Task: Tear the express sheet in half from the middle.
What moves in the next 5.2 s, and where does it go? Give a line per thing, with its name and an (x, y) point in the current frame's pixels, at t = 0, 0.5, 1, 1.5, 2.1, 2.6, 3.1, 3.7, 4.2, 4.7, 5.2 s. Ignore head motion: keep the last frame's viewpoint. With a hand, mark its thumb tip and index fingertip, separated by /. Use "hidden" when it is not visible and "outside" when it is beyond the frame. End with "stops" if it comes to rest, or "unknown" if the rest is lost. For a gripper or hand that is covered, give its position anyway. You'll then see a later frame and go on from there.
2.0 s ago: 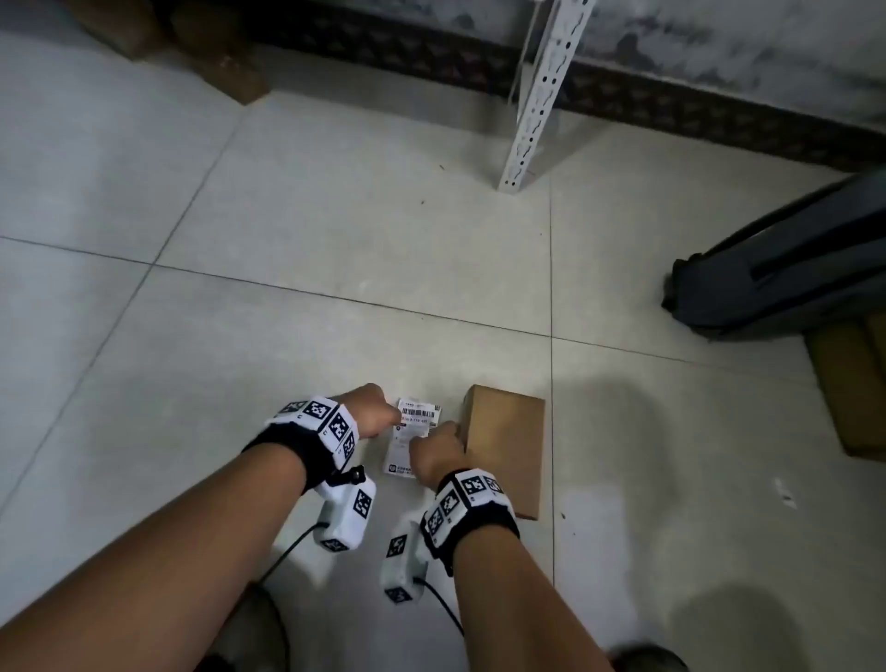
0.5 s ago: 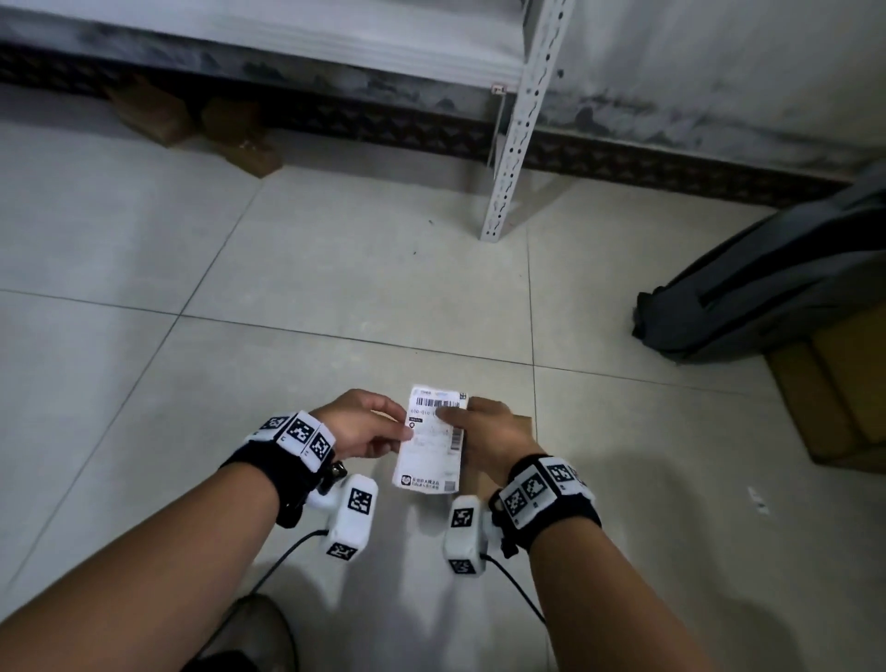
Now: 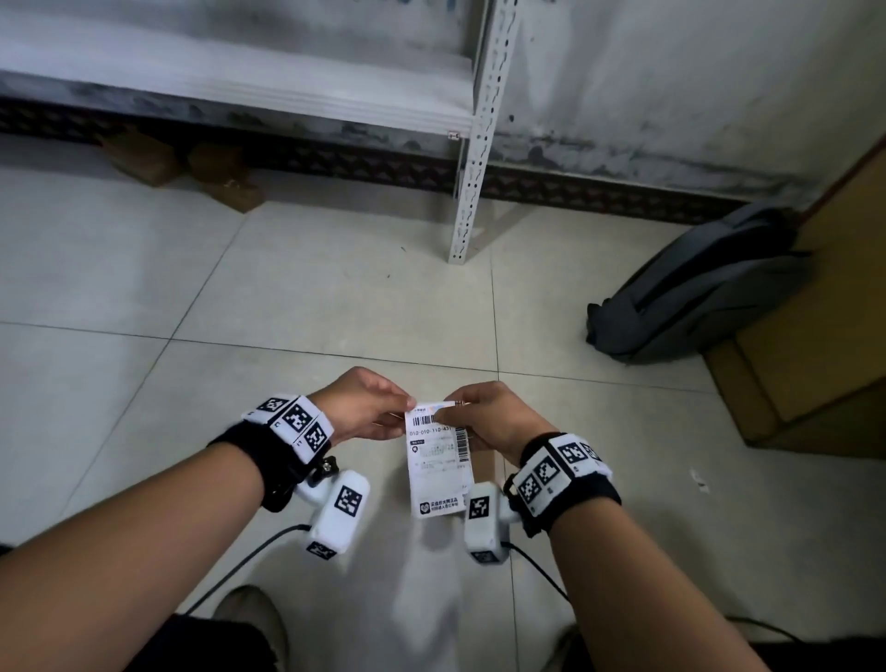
white printed express label: (439, 460) (460, 461) (457, 443) (469, 432) (462, 424) (463, 424) (460, 437) (459, 433) (461, 436) (451, 438) (447, 442)
left hand: (413, 403)/(411, 413) (432, 422)/(435, 424) (431, 418)/(432, 420) (439, 417)/(443, 422) (442, 427)/(443, 428) (441, 439)/(445, 435) (435, 432)/(437, 431) (436, 433)/(441, 433) (437, 422)/(433, 425) (441, 427)/(440, 429) (430, 415)/(433, 419)
right hand: (442, 418)/(446, 419) (453, 425)/(452, 426) (438, 422)/(474, 405) (443, 420)/(454, 436) (447, 429)/(448, 444) (450, 443)/(451, 450) (450, 436)/(452, 441) (451, 431)/(446, 442) (450, 434)/(447, 441) (447, 425)/(442, 431) (449, 424)/(444, 433)

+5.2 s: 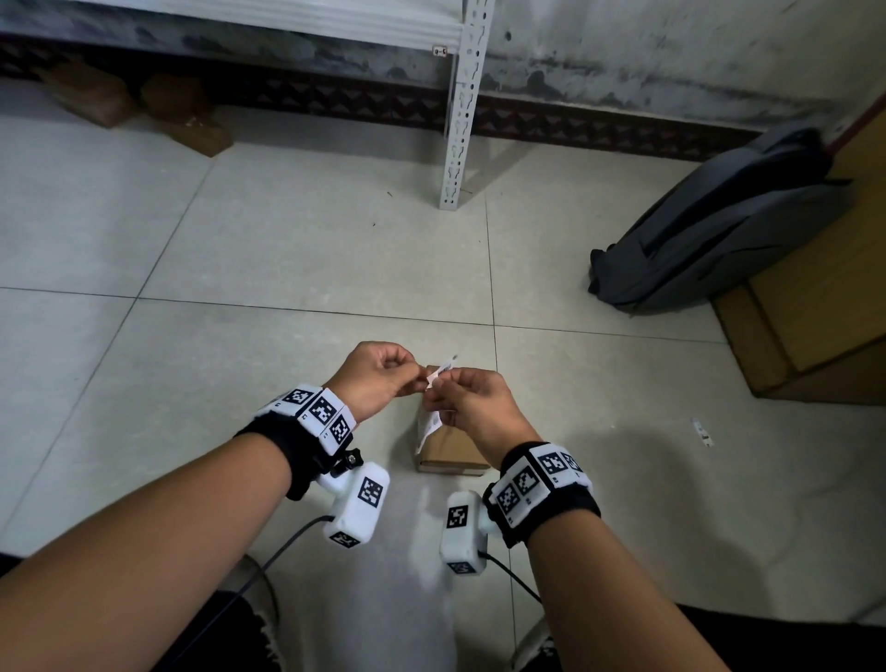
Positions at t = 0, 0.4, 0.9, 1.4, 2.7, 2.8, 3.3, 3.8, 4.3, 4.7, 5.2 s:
white printed express label: (433, 402) (450, 387) (448, 386) (441, 383) (434, 389) (433, 392) (428, 389) (426, 388) (424, 392) (414, 383) (422, 403)
left hand: (415, 372)/(418, 377) (434, 374)/(433, 378) (426, 374)/(429, 382) (416, 373)/(421, 379) (424, 385)/(420, 387) (426, 390)/(422, 392) (420, 376)/(420, 382) (420, 377)/(417, 379) (425, 382)/(424, 383) (413, 369)/(415, 370) (415, 388)/(420, 392)
right hand: (436, 382)/(431, 392) (437, 382)/(434, 387) (435, 382)/(431, 388) (434, 381)/(430, 388) (439, 373)/(433, 386) (434, 384)/(435, 391) (437, 383)/(432, 387) (435, 384)/(434, 392) (429, 391)/(431, 396) (433, 381)/(432, 387) (415, 383)/(424, 402)

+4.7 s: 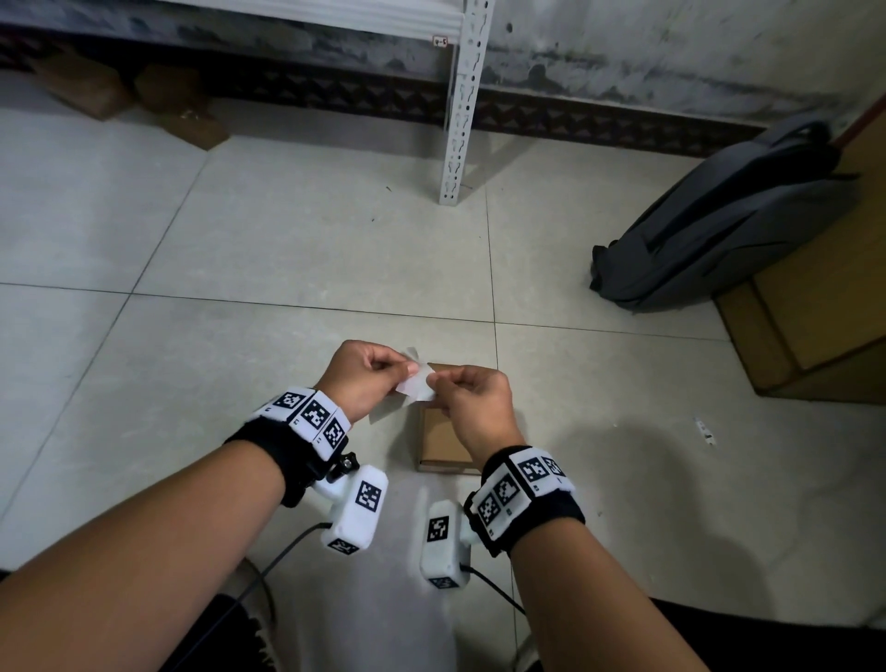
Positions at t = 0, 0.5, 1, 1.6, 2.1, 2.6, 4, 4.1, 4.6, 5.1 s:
white printed express label: (414, 381) (422, 402) (419, 403) (423, 391) (419, 392) (427, 380) (433, 379) stops
left hand: (413, 366)/(414, 367) (414, 386)/(420, 391) (425, 388)/(425, 391) (415, 376)/(412, 380) (425, 376)/(417, 381) (415, 362)/(416, 368) (417, 370)/(417, 381) (417, 369)/(420, 378) (449, 389)/(434, 380) (429, 389)/(423, 382)
right hand: (433, 379)/(432, 385) (415, 381)/(424, 400) (432, 388)/(428, 400) (435, 379)/(433, 390) (429, 384)/(426, 393) (443, 372)/(439, 376) (457, 361)/(457, 379) (456, 359)/(454, 377) (466, 366)/(463, 388) (460, 359)/(460, 389)

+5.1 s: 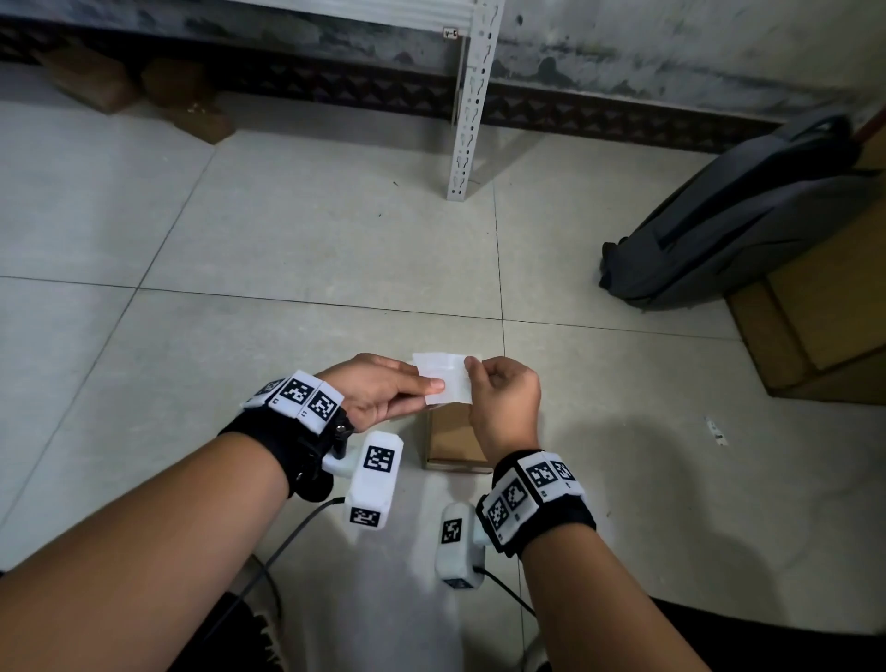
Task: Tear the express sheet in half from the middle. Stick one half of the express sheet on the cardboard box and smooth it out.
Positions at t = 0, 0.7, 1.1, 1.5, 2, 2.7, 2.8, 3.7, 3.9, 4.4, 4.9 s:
white printed express label: (448, 378) (457, 380) (458, 387) (456, 387) (455, 389) (460, 390) (460, 389) (511, 383) (500, 391) (470, 407) (454, 417)
blank white backing paper: hidden (420, 375) (409, 381) (396, 381) (387, 384) (380, 386) (377, 387) (316, 392) (331, 393) (354, 408) (361, 439)
left hand: (439, 387)/(433, 380) (412, 387)/(407, 385) (397, 398)/(394, 396) (379, 399)/(377, 397) (368, 399)/(366, 397) (357, 396)/(351, 391) (352, 397)/(346, 392) (286, 403)/(272, 401) (308, 399)/(296, 390) (329, 413)/(324, 400) (354, 430)/(351, 431)
right hand: (470, 357)/(471, 387) (485, 359)/(482, 381) (486, 369)/(484, 383) (485, 370)/(479, 386) (484, 373)/(482, 390) (499, 373)/(496, 390) (498, 372)/(495, 388) (554, 372)/(548, 389) (540, 377)/(534, 395) (507, 387)/(504, 409) (491, 395)/(490, 417)

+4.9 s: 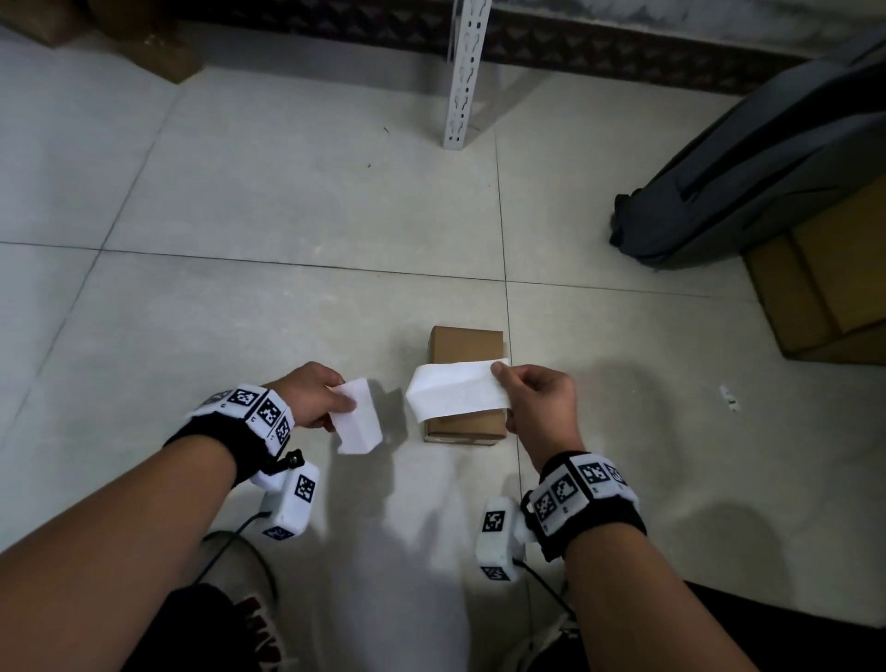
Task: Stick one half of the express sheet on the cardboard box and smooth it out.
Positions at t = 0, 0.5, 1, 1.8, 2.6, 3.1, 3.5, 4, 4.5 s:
white printed express label: (458, 389) (457, 394) (459, 390) (457, 395) (461, 405) (470, 391) (488, 396) (486, 380) (477, 372)
blank white backing paper: (356, 416) (391, 463) stops
left hand: (347, 405)/(344, 406) (426, 383)/(431, 382) (416, 376)/(419, 377) (420, 380)/(415, 380) (416, 404)/(416, 392) (407, 377)/(407, 376) (477, 400)/(484, 395) (474, 384)/(480, 379) (465, 339)/(466, 344)
right hand: (499, 365)/(499, 390) (496, 379)/(494, 405) (501, 377)/(497, 398) (498, 375)/(496, 402) (499, 382)/(497, 404) (512, 367)/(505, 391) (505, 387)/(502, 388) (519, 385)/(504, 370) (496, 361)/(481, 371)

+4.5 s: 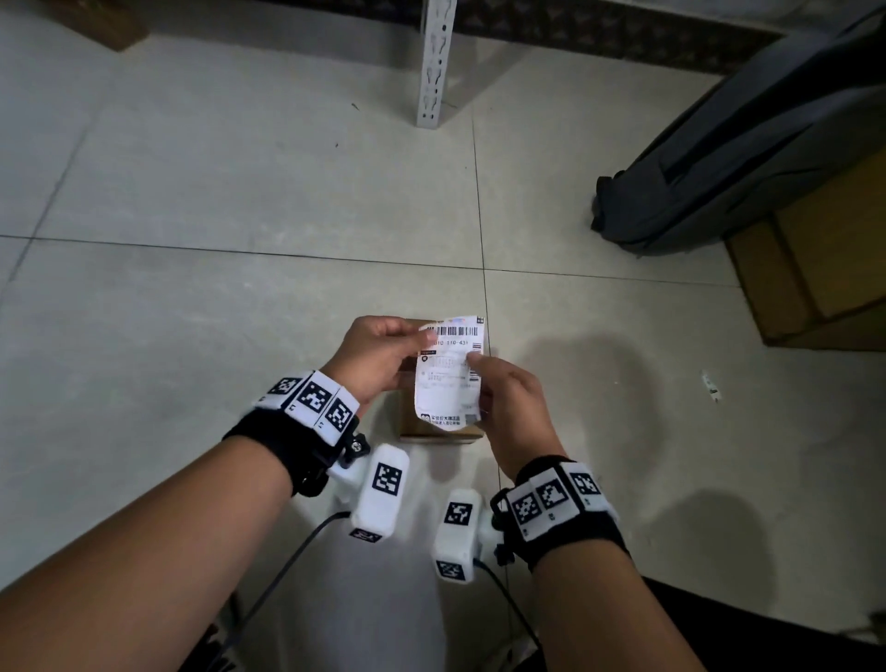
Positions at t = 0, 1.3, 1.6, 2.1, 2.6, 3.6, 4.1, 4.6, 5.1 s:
left hand: (434, 335)/(436, 340) (420, 322)/(419, 330) (419, 324)/(419, 329) (424, 327)/(424, 330) (427, 331)/(430, 333) (426, 334)/(423, 334) (426, 347)/(410, 332) (425, 358)/(436, 351) (409, 379)/(438, 353)
right hand: (468, 359)/(453, 369) (444, 364)/(457, 348) (440, 367)/(454, 342) (430, 369)/(457, 341) (439, 368)/(463, 343) (423, 377)/(461, 343) (421, 387)/(460, 344) (418, 386)/(461, 345) (443, 373)/(460, 354)

